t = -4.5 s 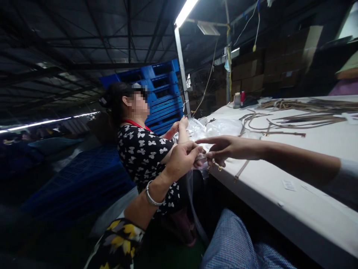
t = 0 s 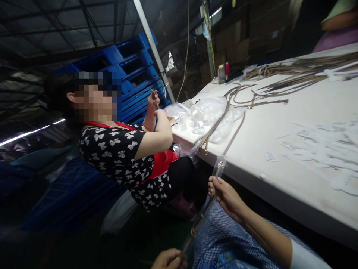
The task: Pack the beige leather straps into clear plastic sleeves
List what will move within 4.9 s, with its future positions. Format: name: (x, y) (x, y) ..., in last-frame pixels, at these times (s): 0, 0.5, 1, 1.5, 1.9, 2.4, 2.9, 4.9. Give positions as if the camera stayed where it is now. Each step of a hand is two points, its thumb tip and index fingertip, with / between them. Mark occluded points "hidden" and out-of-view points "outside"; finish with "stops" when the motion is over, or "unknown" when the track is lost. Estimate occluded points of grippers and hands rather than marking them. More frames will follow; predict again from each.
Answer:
beige leather strap in clear plastic sleeve: (204, 213) (212, 198) (211, 195) (212, 189) (220, 187) (224, 184) (226, 188) (222, 206)
right hand: (212, 178)/(211, 180) (210, 200)/(209, 213) (216, 206)/(208, 209) (230, 191)/(226, 179) (222, 190)/(218, 189) (227, 188)/(220, 187) (230, 191)/(225, 188) (231, 209)/(231, 220)

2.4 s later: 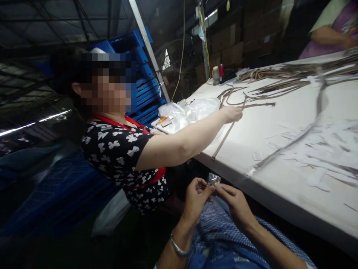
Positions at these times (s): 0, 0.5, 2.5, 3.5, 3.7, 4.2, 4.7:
beige leather strap in clear plastic sleeve: (213, 183) (215, 187) (211, 203) (210, 180) (214, 178) (223, 184) (218, 193)
left hand: (214, 186)/(206, 185) (214, 197)/(215, 194) (212, 198)/(209, 183) (199, 183)/(216, 188) (217, 197)/(221, 196) (219, 201)/(227, 207) (214, 191)/(222, 204)
right hand: (215, 186)/(209, 186) (219, 189)/(214, 186) (217, 207)/(218, 217) (227, 169)/(228, 162) (226, 166)/(228, 160) (231, 161)/(230, 156) (224, 190)/(213, 183)

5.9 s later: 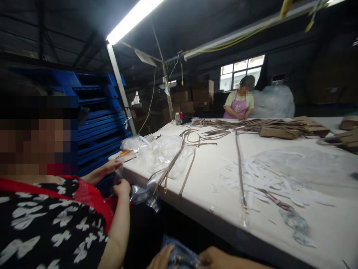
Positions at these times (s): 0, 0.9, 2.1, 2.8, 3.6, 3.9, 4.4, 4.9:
beige leather strap in clear plastic sleeve: (180, 256) (191, 213) outside (192, 220) (198, 220) (192, 256) outside (194, 232)
left hand: (165, 214)/(171, 202) (190, 254)/(200, 255) (175, 266)/(183, 251) outside outside outside/(166, 253) (175, 260)/(182, 254) outside
right hand: outside (194, 209)/(187, 200) outside (190, 220)/(185, 218) (209, 207)/(204, 200) (205, 268)/(192, 264) outside (193, 239)/(187, 226)

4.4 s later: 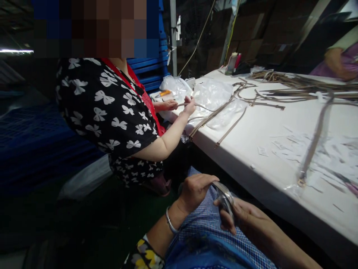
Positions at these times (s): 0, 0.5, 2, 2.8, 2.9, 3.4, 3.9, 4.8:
beige leather strap in clear plastic sleeve: (225, 197) (240, 174) (243, 164) (215, 187) (220, 197) (226, 204) (238, 175) (232, 185)
left hand: (214, 183)/(220, 183) (225, 202)/(231, 213) (214, 183)/(219, 184) (200, 180)/(201, 176) (202, 187)/(205, 177) (209, 190)/(216, 184) (226, 191)/(232, 199) (232, 205)/(237, 214)
right hand: (232, 203)/(218, 207) (239, 178)/(233, 167) (259, 171)/(241, 157) (218, 190)/(222, 201) (220, 192)/(224, 205) (235, 207)/(220, 214) (242, 184)/(235, 169) (236, 187)/(227, 180)

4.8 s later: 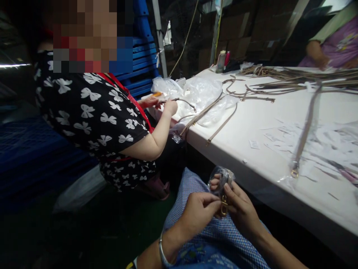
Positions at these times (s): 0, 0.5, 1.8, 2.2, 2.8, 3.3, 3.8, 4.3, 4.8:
beige leather strap in clear plastic sleeve: (222, 182) (227, 185) (256, 145) (258, 146) (258, 146) (259, 146) (258, 146) (257, 148) (256, 149)
left hand: (223, 203)/(229, 212) (219, 197)/(223, 197) (247, 149)/(253, 140) (250, 152)/(254, 143) stops
right hand: (226, 183)/(218, 177) (235, 185)/(221, 180) (269, 142)/(251, 137) (270, 144)/(251, 139) (259, 145)/(250, 143) (254, 151)/(255, 146) (249, 152)/(253, 144) (254, 153)/(256, 151) (266, 192)/(260, 187)

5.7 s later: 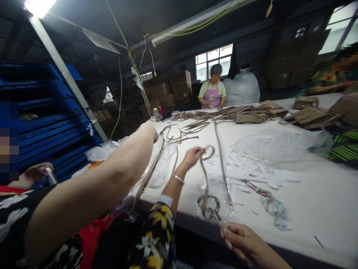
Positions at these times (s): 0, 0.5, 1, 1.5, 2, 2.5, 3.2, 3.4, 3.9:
beige leather strap in clear plastic sleeve: (206, 187) (220, 181) (211, 190) (206, 190) (207, 192) (205, 196) (207, 205) (205, 208) (199, 209)
pink scissors with cloth-wrapped handles: (262, 193) (262, 193) (262, 193) (262, 193) (262, 193) (261, 191) outside outside outside
left hand: (205, 149)/(207, 150) (201, 200)/(205, 210) (198, 226)/(198, 214) (193, 226)/(202, 226) (207, 240)/(206, 234) (203, 230)/(206, 237) (197, 232)/(200, 245) (197, 238)/(197, 257) (190, 253)/(194, 266)
right hand: (221, 225)/(223, 242) (209, 208)/(206, 212) (223, 230)/(216, 218) (206, 212)/(202, 209) (220, 183)/(217, 181) (257, 187)/(257, 188) (216, 256)/outside (209, 255)/outside (203, 268)/outside

